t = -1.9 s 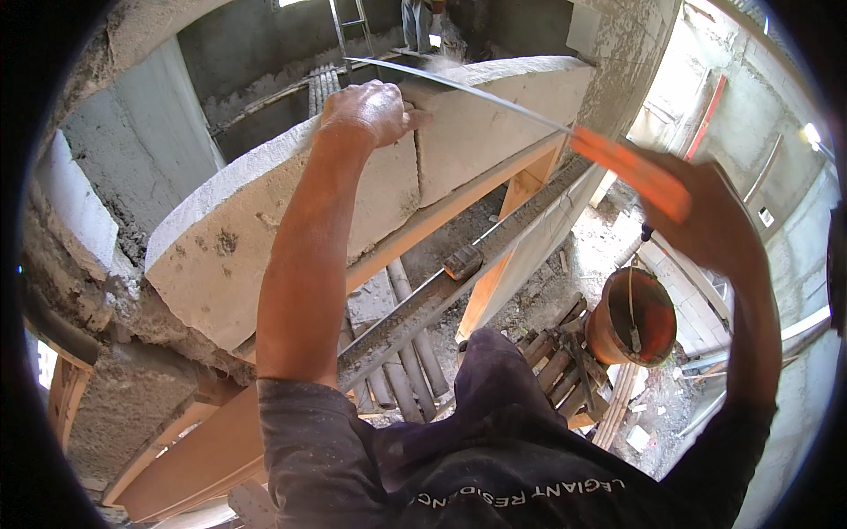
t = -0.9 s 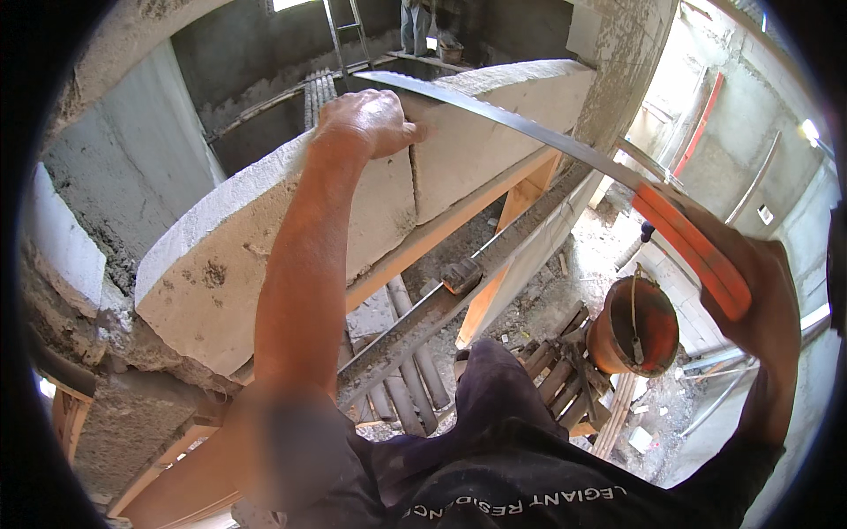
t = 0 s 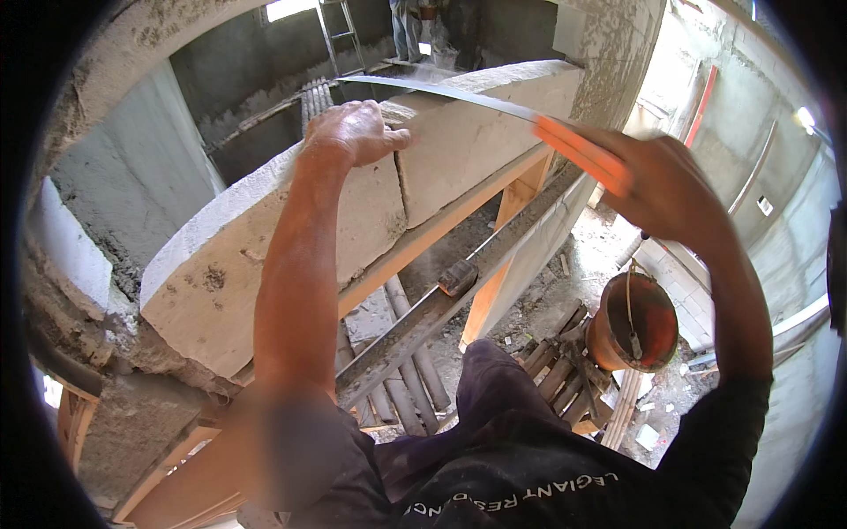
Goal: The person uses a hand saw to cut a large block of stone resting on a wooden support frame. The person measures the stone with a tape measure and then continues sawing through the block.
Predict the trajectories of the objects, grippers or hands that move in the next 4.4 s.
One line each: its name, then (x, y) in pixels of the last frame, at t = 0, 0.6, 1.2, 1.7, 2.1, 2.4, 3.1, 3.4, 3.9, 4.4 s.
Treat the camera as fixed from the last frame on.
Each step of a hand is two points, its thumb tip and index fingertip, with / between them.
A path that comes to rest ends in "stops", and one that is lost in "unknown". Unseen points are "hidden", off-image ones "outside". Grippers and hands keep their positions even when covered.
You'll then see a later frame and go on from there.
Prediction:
hand saw with orange handle: (503, 106) (550, 129) (565, 136) (571, 134) (539, 116) (492, 85) (558, 129) (522, 108) (488, 82) (488, 77)
left hand: (411, 139)/(367, 127) (411, 141)/(368, 126) (417, 140)/(366, 123) (413, 139)/(369, 125) (410, 144)/(361, 127) (423, 138)/(373, 119) (438, 139)/(389, 108) (440, 135)/(395, 108) unknown
right hand: (613, 179)/(583, 139) (663, 231)/(631, 163) (673, 231)/(639, 162) (673, 218)/(639, 160) (641, 192)/(612, 149) (577, 123)/(564, 102) (676, 229)/(648, 172) (623, 186)/(601, 152) (581, 126)/(581, 112) (561, 117)/(566, 117)

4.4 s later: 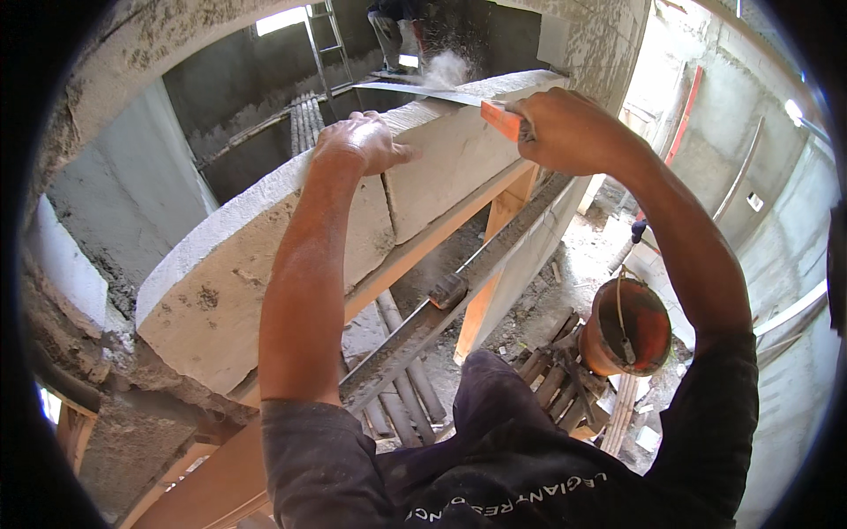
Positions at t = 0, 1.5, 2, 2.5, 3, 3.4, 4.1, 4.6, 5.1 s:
hand saw with orange handle: (457, 97) (507, 128) (518, 129) (483, 101) (486, 97) (512, 108) (494, 92) (499, 88) (493, 86)
left hand: (420, 155)/(367, 124) (404, 163)/(354, 131) (410, 161)/(360, 130) (402, 163)/(346, 129) (400, 167)/(337, 124) (399, 170)/(337, 129) (405, 160)/(354, 131) (409, 159)/(355, 124) (401, 162)/(347, 129)
right hand: (531, 132)/(535, 131) (603, 203)/(560, 142) (621, 209)/(584, 151) (567, 146)/(544, 124) (560, 135)/(548, 126) (582, 153)/(571, 145) (562, 128)/(555, 120) (573, 126)/(558, 118) (565, 117)/(569, 120)

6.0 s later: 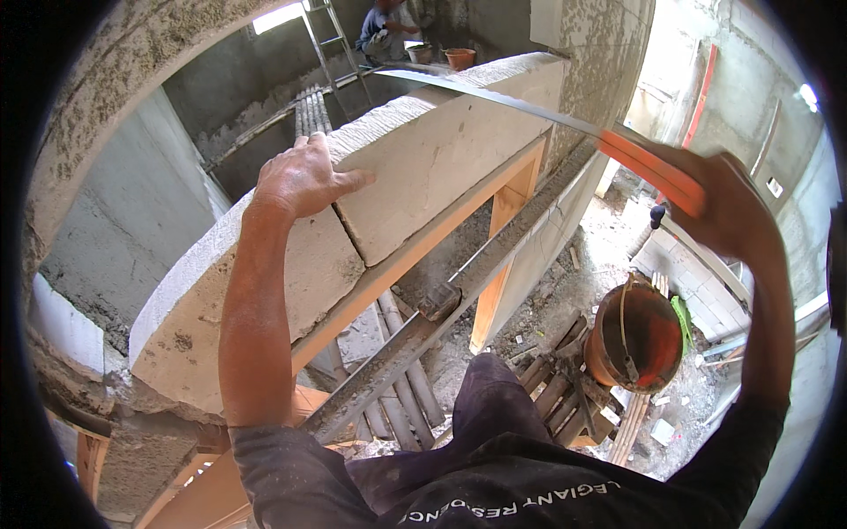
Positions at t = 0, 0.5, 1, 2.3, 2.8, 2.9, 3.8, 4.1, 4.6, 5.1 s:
hand saw with orange handle: (559, 118) (528, 105) (484, 78) (494, 100) (487, 83) (533, 107) (479, 67) (506, 73) (509, 65) (556, 91)
left hand: (373, 182)/(313, 142) (411, 136)/(348, 102) (442, 124)/(401, 99) (426, 134)/(386, 111) (427, 130)/(385, 106) (421, 134)/(379, 110) (426, 132)/(382, 105) (421, 133)/(375, 104) (419, 135)/(372, 100) (411, 142)/(363, 108)
right hand: (671, 199)/(637, 147) (620, 180)/(600, 144) (570, 110)/(563, 100) (568, 151)/(572, 143) (577, 141)/(560, 117) (626, 183)/(596, 140) (554, 99)/(561, 92) (575, 116)/(584, 114) (570, 86)/(597, 112) (645, 151)/(613, 112)

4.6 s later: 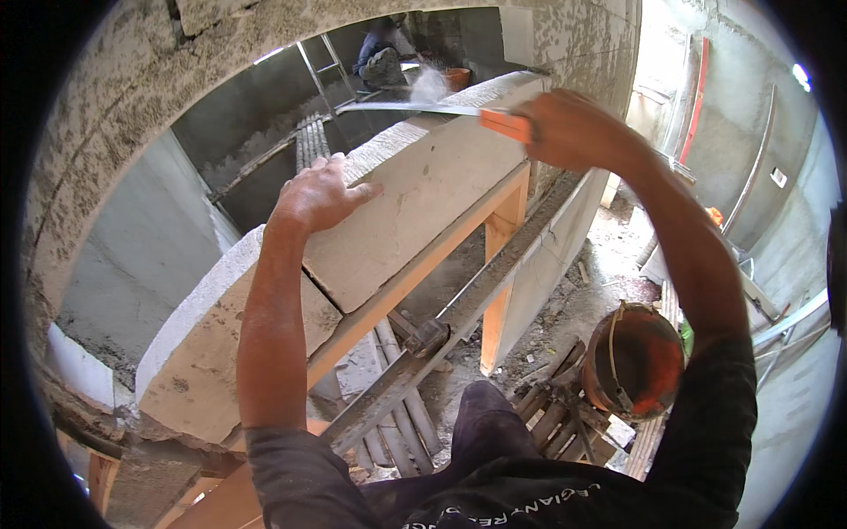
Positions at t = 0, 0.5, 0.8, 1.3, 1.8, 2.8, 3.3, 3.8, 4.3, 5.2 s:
hand saw with orange handle: (450, 110) (505, 130) (496, 122) (443, 111) (440, 106) (484, 175) (475, 144) (469, 119) (451, 108) (523, 126)
left hand: (374, 193)/(330, 159) (367, 201)/(323, 167) (368, 196)/(324, 163) (367, 197)/(324, 163) (375, 193)/(334, 165) (379, 188)/(349, 169) (373, 191)/(338, 168) (376, 187)/(342, 165) (379, 189)/(335, 161) (372, 195)/(331, 166)
right hand: (515, 124)/(553, 144) (609, 181)/(569, 143) (584, 161)/(562, 143) (533, 145)/(520, 131) (519, 133)/(519, 125) (576, 262)/(568, 217) (567, 206)/(544, 166) (563, 147)/(556, 132) (530, 138)/(532, 128) (615, 178)/(590, 155)

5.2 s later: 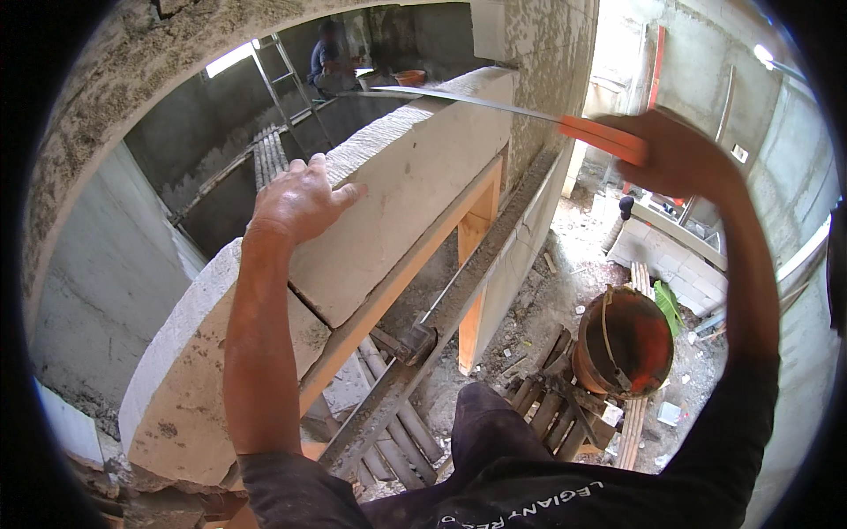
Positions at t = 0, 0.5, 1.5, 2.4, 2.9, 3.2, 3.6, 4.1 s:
hand saw with orange handle: (523, 111) (536, 121) (502, 110) (539, 113) (484, 95) (483, 85) (547, 112) (539, 102)
left hand: (360, 188)/(312, 161) (356, 193)/(309, 165) (362, 190)/(309, 162) (400, 166)/(352, 135) unknown
right hand: (616, 162)/(591, 140) (653, 192)/(598, 136) (584, 167)/(563, 135) (610, 157)/(611, 151) (566, 128)/(550, 116) (569, 106)/(543, 95) (644, 152)/(607, 119) (625, 142)/(597, 110)

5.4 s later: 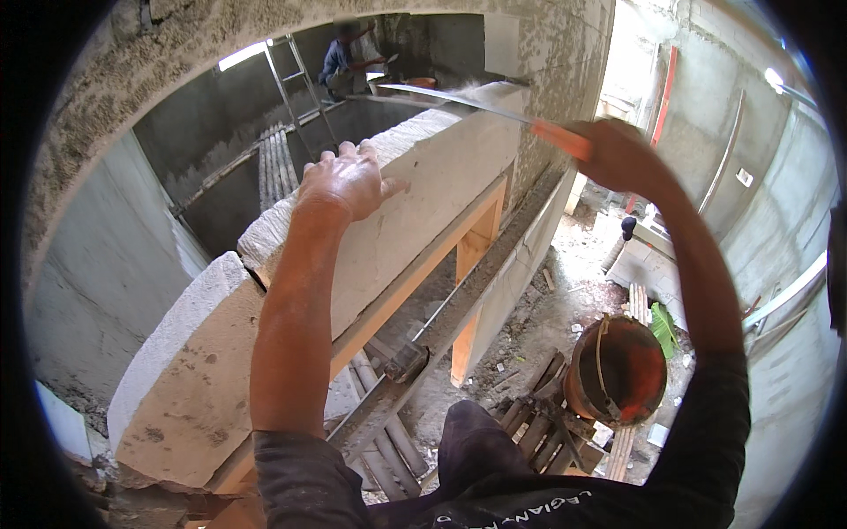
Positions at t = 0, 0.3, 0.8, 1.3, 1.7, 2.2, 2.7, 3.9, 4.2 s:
hand saw with orange handle: (500, 111) (505, 119) (478, 103) (480, 101) (522, 104) (548, 119) (521, 98) (414, 383) (363, 386)
left hand: (399, 186)/(362, 153) (391, 193)/(352, 157) (391, 189)/(355, 152) (390, 189)/(352, 150) (392, 187)/(356, 147) (386, 191)/(350, 149) (385, 183)/(356, 140) (423, 474)/(414, 456) (400, 485)/(387, 469)
right hand: (581, 155)/(574, 146) (584, 160)/(570, 148) (553, 137)/(543, 133) (544, 121)/(530, 111) (595, 129)/(569, 117) (622, 153)/(590, 132) (576, 138)/(562, 122) (483, 389)/(471, 368) (363, 413)/(363, 406)

